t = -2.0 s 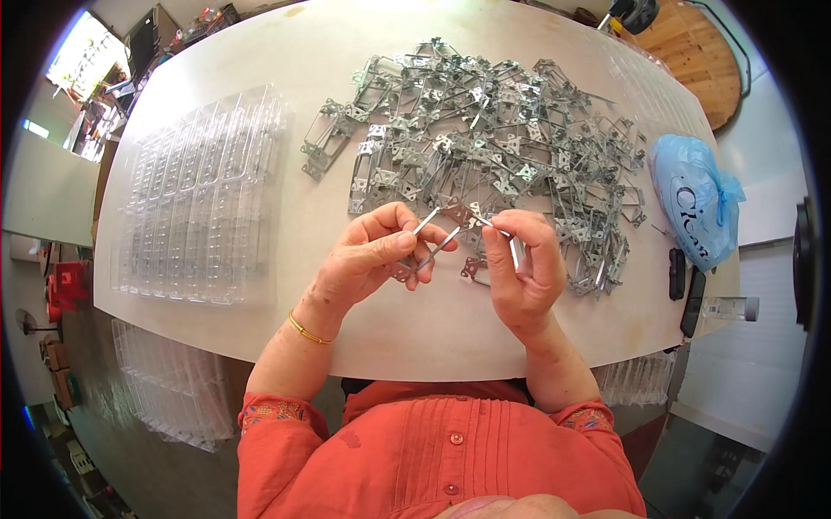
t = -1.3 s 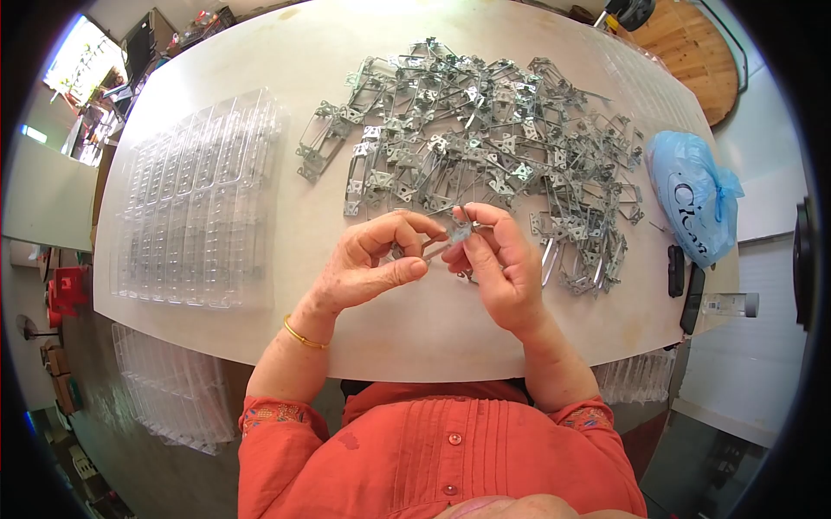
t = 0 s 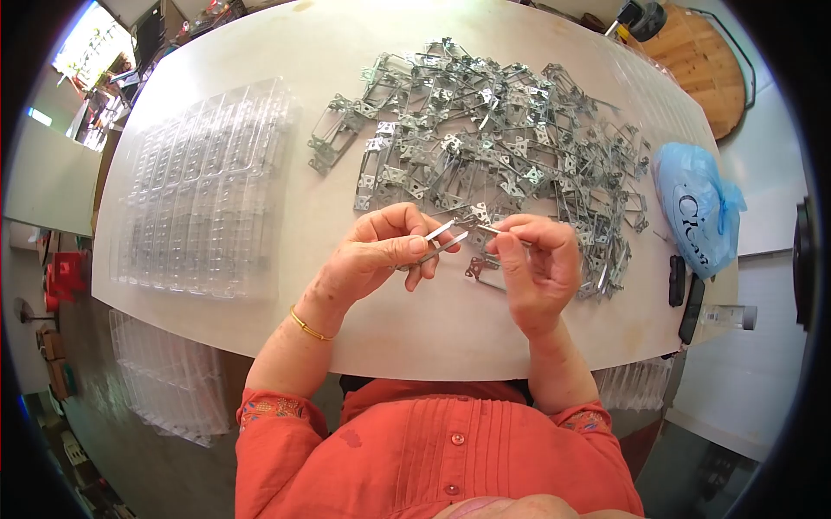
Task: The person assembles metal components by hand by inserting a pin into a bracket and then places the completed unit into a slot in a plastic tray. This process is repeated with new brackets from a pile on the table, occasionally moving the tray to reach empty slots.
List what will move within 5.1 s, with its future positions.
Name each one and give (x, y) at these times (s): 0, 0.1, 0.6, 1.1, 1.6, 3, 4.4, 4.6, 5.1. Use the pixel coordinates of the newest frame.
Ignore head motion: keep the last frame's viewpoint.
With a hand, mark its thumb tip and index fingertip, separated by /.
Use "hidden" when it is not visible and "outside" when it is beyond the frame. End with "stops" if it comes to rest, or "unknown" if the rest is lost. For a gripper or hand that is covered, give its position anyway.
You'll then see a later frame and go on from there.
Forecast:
metal frame bracket: (435, 243) (436, 241) (439, 238) (459, 247) (464, 233) (454, 287) (114, 232) (120, 236) (125, 234)
thin metal pin: (492, 230) (481, 234) (483, 236) (485, 239) (507, 223) (502, 272) hidden hidden (310, 370)
left hand: (424, 236)/(420, 245) (420, 235)/(418, 242) (426, 243)/(421, 250) (440, 265)/(434, 254) (424, 224)/(436, 215) (416, 321)/(419, 313) (112, 246)/(112, 245) (119, 248)/(119, 247) (113, 249)/(112, 238)
right hand: (499, 242)/(520, 232) (486, 246)/(506, 239) (482, 249)/(499, 248) (485, 248)/(499, 240) (511, 229)/(519, 223) (515, 283)/(516, 266) (317, 376)/(313, 371) stops

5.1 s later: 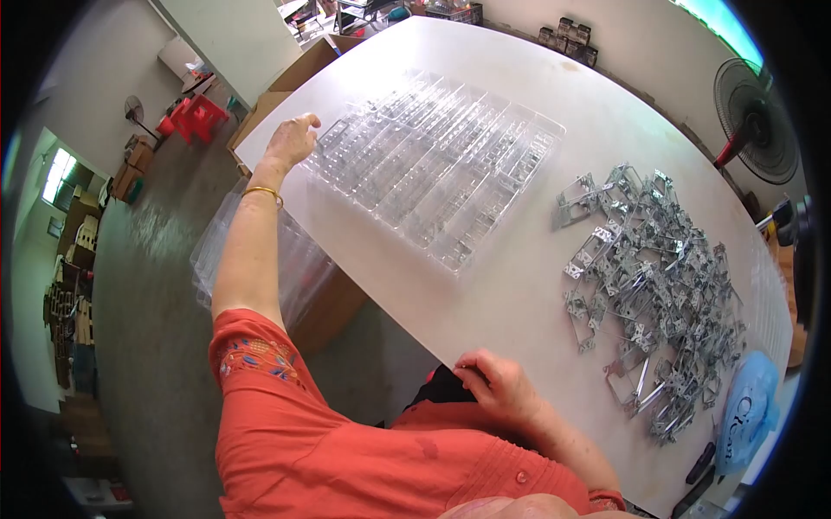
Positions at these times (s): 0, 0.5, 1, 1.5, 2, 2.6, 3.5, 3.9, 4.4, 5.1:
thin metal pin: (460, 367) hidden hidden hidden hidden (658, 330) (657, 340) stops
metal frame bracket: (575, 202) (575, 202) (575, 202) (583, 202) (615, 252) (621, 325) (618, 347) stops
left hand: (314, 133)/(318, 124) (442, 149)/(445, 143) (588, 235)/(587, 220) (571, 215)/(566, 203) (607, 254)/(604, 254) (618, 306)/(614, 303) (626, 324)/(611, 342) (624, 328)/(617, 335) (627, 341)/(618, 333) (627, 343)/(618, 331)
right hand: (463, 374)/(464, 367) (464, 386)/(466, 381) (465, 410)/(469, 398) (466, 403)/(470, 393) (474, 399)/(480, 391) (655, 332)/(661, 335) (655, 347)/(665, 345) (656, 355)/(671, 351) (649, 355)/(664, 354) (648, 355)/(663, 355)

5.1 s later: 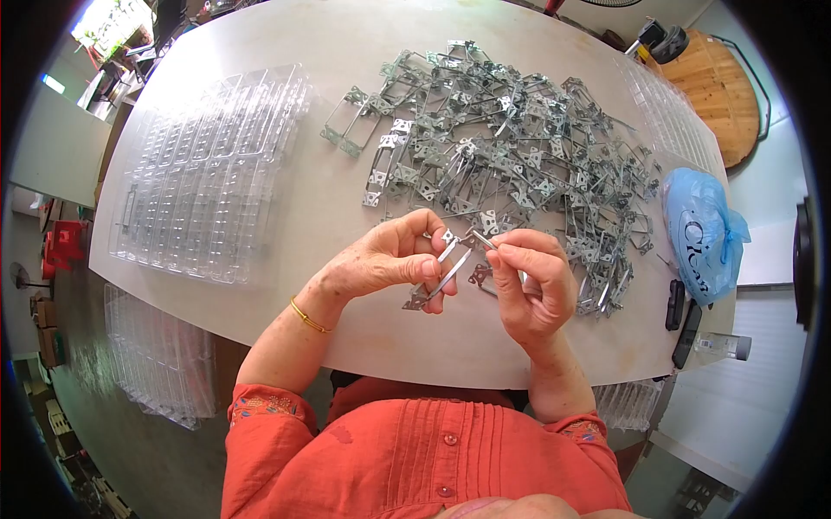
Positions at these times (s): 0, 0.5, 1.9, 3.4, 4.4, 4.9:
thin metal pin: (484, 240) (484, 240) (469, 247) (486, 254) (475, 248) (478, 255)
left hand: (437, 264)/(439, 245) (436, 263)/(436, 248) (445, 285)/(455, 234) (434, 272)/(458, 246) (430, 263)/(449, 231) (439, 273)/(448, 225)
right hand: (491, 258)/(508, 251) (491, 257)/(506, 252) (473, 257)/(475, 245) (487, 259)/(505, 251) (481, 261)/(485, 250) (487, 265)/(492, 269)

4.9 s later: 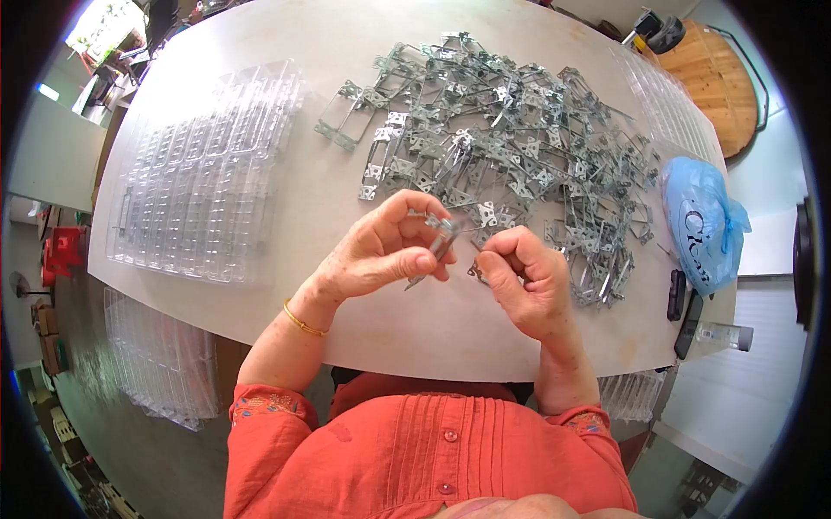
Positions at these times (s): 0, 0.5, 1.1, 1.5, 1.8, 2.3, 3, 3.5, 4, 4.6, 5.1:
thin metal pin: (476, 247) (468, 231) (497, 230) (488, 255) (505, 218) (480, 234) (473, 244) (480, 254) (509, 227) (489, 241) (481, 252)
metal frame bracket: (432, 247) (421, 223) (443, 246) (435, 274) (433, 258) (436, 253) (446, 260) (447, 281) (432, 252) (429, 251) (429, 261)
left hand: (437, 266)/(445, 217) (407, 245)/(434, 187) (442, 277)/(445, 210) (443, 246)/(445, 264) (431, 232)/(435, 247) (438, 243)/(441, 243) (455, 279)/(444, 255) (449, 309)/(444, 287) (422, 237)/(430, 250) (419, 227)/(424, 243) (418, 239)/(423, 251)
right hand: (486, 257)/(492, 261) (472, 243)/(475, 237) (493, 242)/(510, 233) (482, 263)/(495, 251) (505, 234)/(514, 226) (487, 246)/(491, 246) (485, 248)/(477, 246) (485, 251)/(490, 262) (520, 227)/(522, 221) (488, 248)/(501, 237) (474, 260)/(487, 239)

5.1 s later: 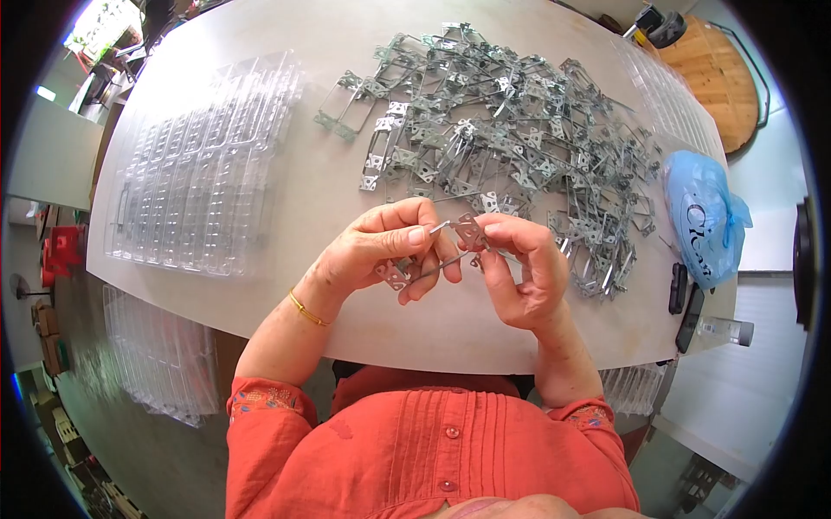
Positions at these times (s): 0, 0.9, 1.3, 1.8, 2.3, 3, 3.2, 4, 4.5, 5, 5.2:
thin metal pin: (486, 243) (476, 227) (483, 235) (479, 230) (510, 216) (505, 247) (498, 249) (307, 389) (281, 380) (278, 370) (277, 370)
metal frame bracket: (432, 252) (440, 241) (445, 242) (435, 245) (463, 234) (461, 258) (457, 253) (148, 206) (123, 136) (142, 136) (142, 134)
left hand: (422, 229)/(427, 241) (437, 240)/(434, 243) (451, 261)/(436, 257) (436, 228)/(440, 240) (420, 205)/(442, 219) (435, 246)/(434, 261) (433, 248)/(430, 259) (122, 182)/(139, 190) (117, 142)/(116, 149) (133, 140)/(129, 144) (133, 142)/(129, 145)
right hand: (478, 251)/(492, 229) (483, 239)/(488, 230) (484, 247)/(487, 247) (487, 239)/(488, 229) (505, 240)/(509, 229) (502, 262)/(507, 259) (497, 264)/(502, 258) (318, 390)/(313, 386) (291, 381)/(286, 376) (288, 370)/(286, 365) (286, 370)/(283, 364)

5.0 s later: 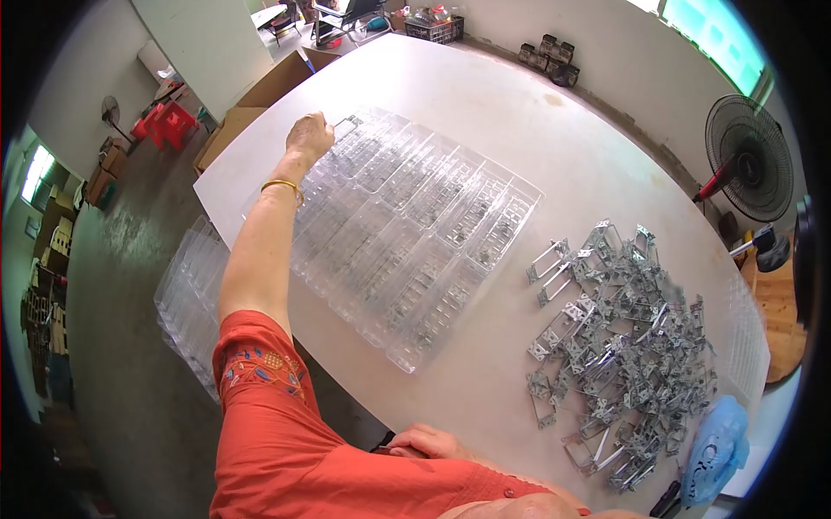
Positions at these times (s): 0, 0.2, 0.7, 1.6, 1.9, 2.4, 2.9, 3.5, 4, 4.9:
thin metal pin: (386, 448) (386, 448) (383, 452) hidden hidden (445, 496) (446, 496) (448, 498) (448, 495) (556, 467)
metal frame bracket: (560, 328) (560, 328) (560, 328) (560, 328) (560, 328) (560, 328) (583, 316) (576, 370) (553, 367) (572, 391)
left hand: (332, 126)/(323, 126) (331, 129)/(323, 126) (336, 117)/(328, 118) (568, 384)/(565, 380) (571, 380)/(568, 373) (589, 383)/(589, 357) (599, 372)/(595, 349) (607, 370)/(618, 380) (582, 360)/(591, 375) (590, 374)/(595, 383)
right hand: (397, 453)/(394, 447) (396, 453)/(393, 446) (395, 456)/(392, 450) (448, 497)/(450, 487) (453, 502)/(458, 494) (454, 502)/(459, 494) (454, 504)/(459, 493) (454, 505)/(462, 496) (455, 503)/(461, 496) (548, 475)/(568, 472)

